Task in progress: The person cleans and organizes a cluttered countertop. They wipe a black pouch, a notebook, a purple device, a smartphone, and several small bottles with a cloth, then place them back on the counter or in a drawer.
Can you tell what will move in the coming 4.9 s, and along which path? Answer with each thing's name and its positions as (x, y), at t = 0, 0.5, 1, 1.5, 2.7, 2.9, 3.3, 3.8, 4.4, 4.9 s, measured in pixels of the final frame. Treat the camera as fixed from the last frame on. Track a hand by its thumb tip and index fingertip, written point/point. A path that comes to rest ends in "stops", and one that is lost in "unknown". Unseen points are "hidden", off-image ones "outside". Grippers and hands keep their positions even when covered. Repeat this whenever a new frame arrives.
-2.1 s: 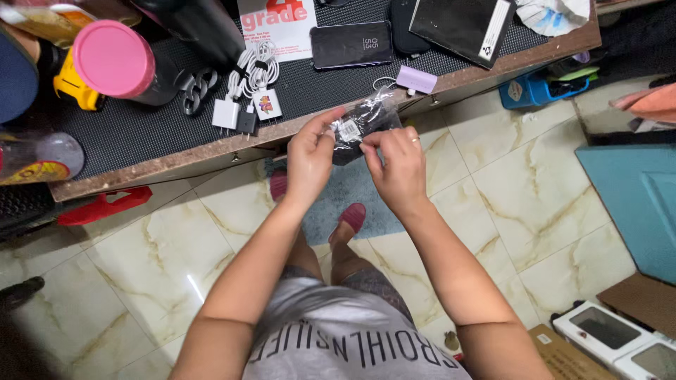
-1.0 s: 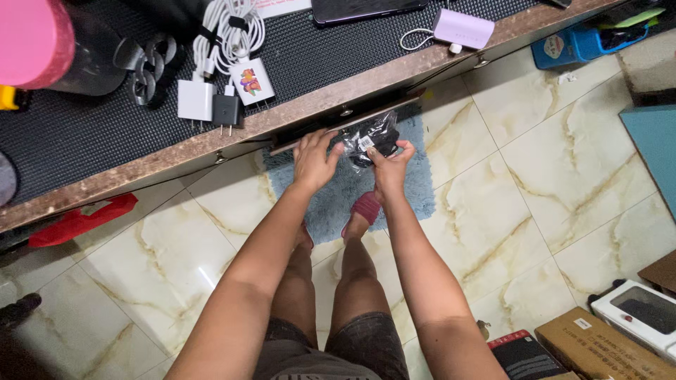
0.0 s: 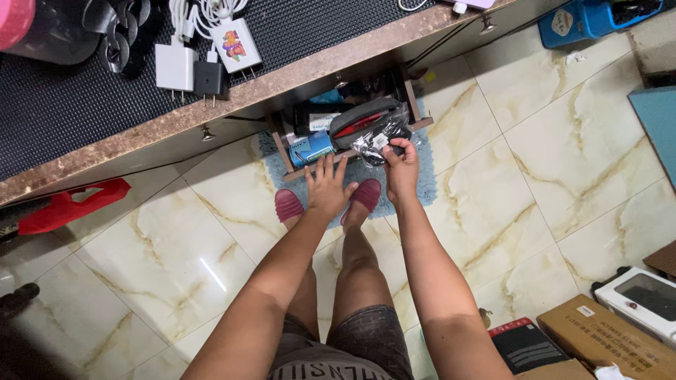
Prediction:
black item in clear plastic bag: (380, 141) (366, 134) (360, 124) (365, 136) (352, 138) (372, 137) stops
wooden drawer: (349, 129) (352, 152) stops
slim black device: (317, 110) (317, 110) (317, 110) (317, 110) (284, 153) (286, 154) (294, 154) (369, 129) (378, 124) hidden
left hand: (357, 184)/(344, 155) (358, 144)/(350, 122) (359, 142)/(352, 126) (358, 143)/(357, 125) (300, 160)/(286, 135) (300, 161)/(289, 139) (302, 169)/(292, 159) (345, 140)/(353, 125) (355, 138)/(350, 129) (251, 163)/(254, 151)
right hand: (385, 148)/(394, 142) (364, 148)/(370, 139) (361, 143)/(376, 136) (372, 145)/(371, 128) (360, 148)/(359, 137) (345, 157)/(343, 145) (331, 159)/(337, 150) (387, 125)/(423, 111) (401, 122)/(414, 117) (326, 152)/(334, 140)

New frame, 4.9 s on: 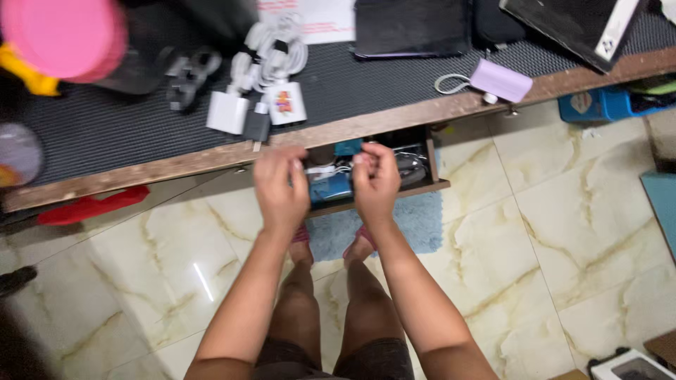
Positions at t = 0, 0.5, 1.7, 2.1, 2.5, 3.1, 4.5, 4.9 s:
wooden drawer: (364, 174) (364, 174) (364, 174) (364, 174) (364, 174) (364, 174) (388, 142) hidden
bunch of chargers with cables: (259, 90) (268, 105) (332, 194) (324, 176) (322, 174) (318, 176) hidden hidden
left hand: (297, 164)/(301, 153) (278, 152)/(221, 104) (334, 225)/(312, 192) (314, 199)/(308, 173) (320, 195)/(314, 173) (345, 225)/(348, 216) (331, 146)/(344, 140) (398, 152)/(407, 150)
right hand: (359, 157)/(367, 147) (278, 122)/(301, 87) (338, 203)/(337, 194) (330, 178)/(329, 169) (327, 178)/(336, 165) (392, 197)/(401, 182) (421, 135)/(423, 126) (494, 139)/(503, 123)

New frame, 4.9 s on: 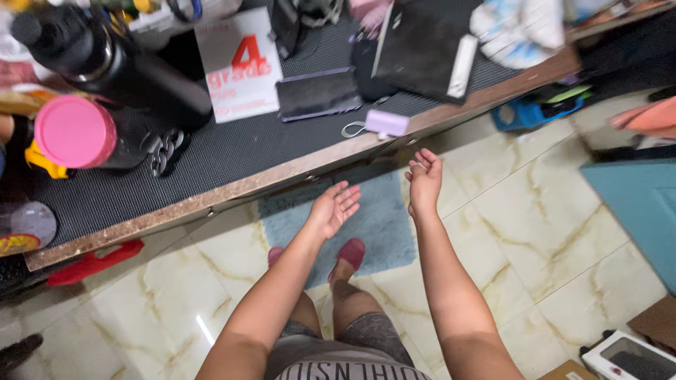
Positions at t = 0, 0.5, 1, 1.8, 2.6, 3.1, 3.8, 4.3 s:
black notebook: (426, 51) (469, 95) (460, 108) (468, 41) outside outside outside outside
white cloth with blue marks: (518, 30) (518, 30) (518, 30) (547, 21) outside outside (438, 35) outside
left hand: (338, 186)/(347, 184) (386, 165)/(392, 158) (414, 136)/(412, 141) (421, 65)/(424, 75) (386, 15)/(431, 4) (401, 13)/(447, 12) (389, 3)/(411, 6) (405, 12)/outside
right hand: (415, 165)/(422, 151) (446, 155)/(453, 118) (456, 142)/(450, 124) (536, 32)/outside outside outside (431, 101)/(423, 48) (430, 49)/(435, 0)

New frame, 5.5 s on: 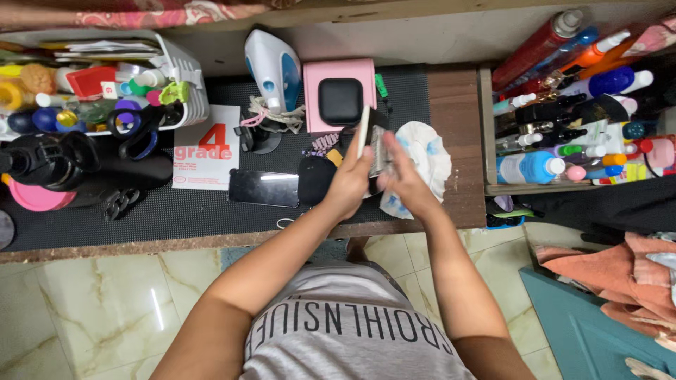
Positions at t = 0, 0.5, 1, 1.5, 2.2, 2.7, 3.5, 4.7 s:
black notebook: (372, 142) (424, 125) (344, 126) (312, 126) (317, 106) (321, 40) (290, 38) (302, 79)
white cloth with blue marks: (423, 164) (423, 164) (423, 164) (423, 164) (423, 164) (423, 164) (423, 164) (368, 190)
white and red grade 4 writing pad: (206, 148) (206, 148) (206, 148) (206, 148) (206, 148) (206, 148) (206, 148) (225, 177)
white and blue clothes iron: (274, 71) (274, 71) (254, 94) (231, 89) (200, 85) (237, 92) stops
pink box with black case on top: (339, 96) (339, 96) (339, 96) (339, 96) (339, 96) (301, 98) (292, 96) (298, 142)
left hand: (370, 149)/(367, 124) (344, 137)/(348, 121) (261, 128)/(228, 112) (234, 124)/(205, 111) (229, 131)/(204, 107) (309, 81)/(297, 60) (302, 84)/(292, 74) (236, 208)/(205, 197)
right hand: (378, 181)/(393, 135) (425, 141)/(435, 126) (367, 118)/(357, 117) (332, 118)/(324, 120) (336, 108)/(333, 100) (364, 57)/(355, 38) (307, 40)/(307, 34) (381, 183)/(389, 165)

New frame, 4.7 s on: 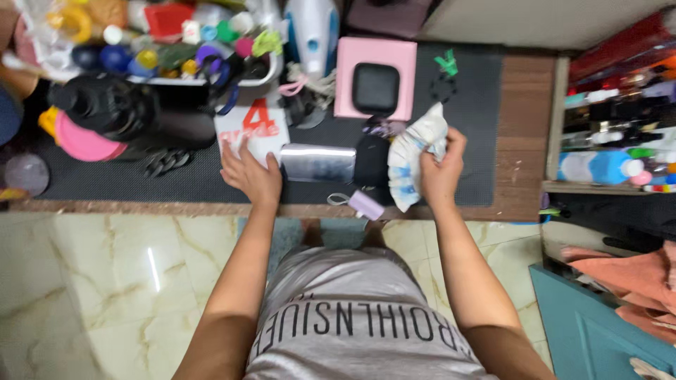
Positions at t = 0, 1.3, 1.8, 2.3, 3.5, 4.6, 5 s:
white cloth with blue marks: (416, 156) (286, 183) (407, 194) (456, 164) (425, 167) (409, 192) (429, 162)
white and red grade 4 writing pad: (252, 127) (251, 181) (348, 180) (410, 153) (412, 165) (400, 154) (370, 166)
left hand: (271, 157)/(244, 140) (224, 224)/(226, 197) (325, 183)/(332, 164) (397, 181)/(406, 165) (396, 188)/(408, 174) (397, 207)/(411, 183) (369, 206)/(392, 171)
right hand: (428, 152)/(441, 134) (273, 180)/(270, 179) (402, 186)/(411, 168) (418, 176)/(411, 156) (402, 180)/(418, 153) (408, 197)/(423, 165) (444, 162)/(430, 162)

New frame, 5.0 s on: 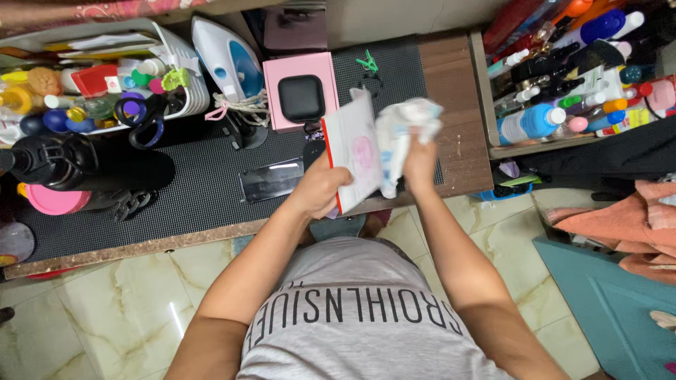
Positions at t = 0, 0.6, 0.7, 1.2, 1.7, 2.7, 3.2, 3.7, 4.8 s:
white cloth with blue marks: (406, 132) (391, 135) (399, 147) (382, 132) stops
white and red grade 4 writing pad: (352, 151) (347, 147) (344, 142) (309, 78) (286, 42) (283, 19) (289, 12) (289, 18) (278, 13)
pink box with black case on top: (301, 92) (301, 92) (301, 92) (301, 92) (301, 92) (301, 92) (301, 70) stops
left hand: (349, 181)/(365, 145) (347, 165)/(354, 126) (342, 153)/(350, 121) (318, 86)/(317, 72) (288, 32)/(286, 34) (275, 57)/(251, 29) (280, 57)/(263, 16) (283, 66)/(269, 38) (268, 49)/(230, 10)
right hand: (417, 127)/(407, 132) (403, 148)/(405, 112) (405, 165)/(404, 117) (355, 84)/(347, 68) (329, 44)/(327, 30) (337, 42)/(345, 22) (319, 112)/(327, 78) (317, 114)/(328, 79) (296, 25)/(303, 4)

